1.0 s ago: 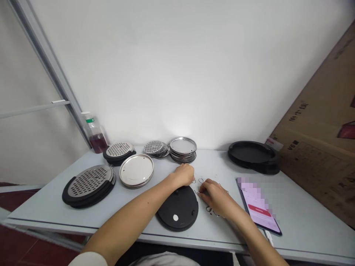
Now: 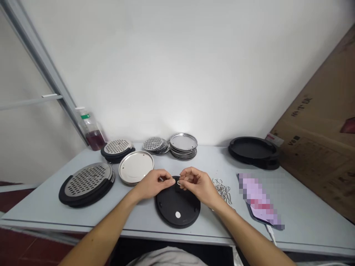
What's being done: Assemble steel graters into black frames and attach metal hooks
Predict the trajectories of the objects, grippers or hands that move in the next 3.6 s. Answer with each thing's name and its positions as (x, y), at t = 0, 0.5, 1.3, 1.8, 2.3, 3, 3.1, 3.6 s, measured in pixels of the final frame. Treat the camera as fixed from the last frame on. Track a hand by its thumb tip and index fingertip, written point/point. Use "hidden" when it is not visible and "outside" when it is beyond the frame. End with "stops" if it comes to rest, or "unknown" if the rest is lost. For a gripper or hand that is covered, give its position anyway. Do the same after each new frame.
small metal hook: (180, 183) (180, 177) (183, 169) (180, 170) (180, 171) (179, 174) (178, 175) (178, 178)
small metal clip: (174, 180) (175, 176) (174, 173) (174, 172) (176, 173) (176, 175) (176, 176) hidden
left hand: (175, 181)/(175, 184) (177, 177)/(176, 180) (175, 174)/(176, 172) (174, 174)/(175, 172) (174, 176)/(176, 170) (175, 177)/(178, 172) (176, 177)/(178, 172) (177, 180)/(178, 177)
right hand: (178, 182)/(180, 176) (179, 179)/(177, 176) (186, 173)/(179, 168) (184, 175)/(177, 170) (184, 175)/(176, 171) (182, 176)/(176, 174) (182, 176)/(176, 175) (180, 178)/(174, 180)

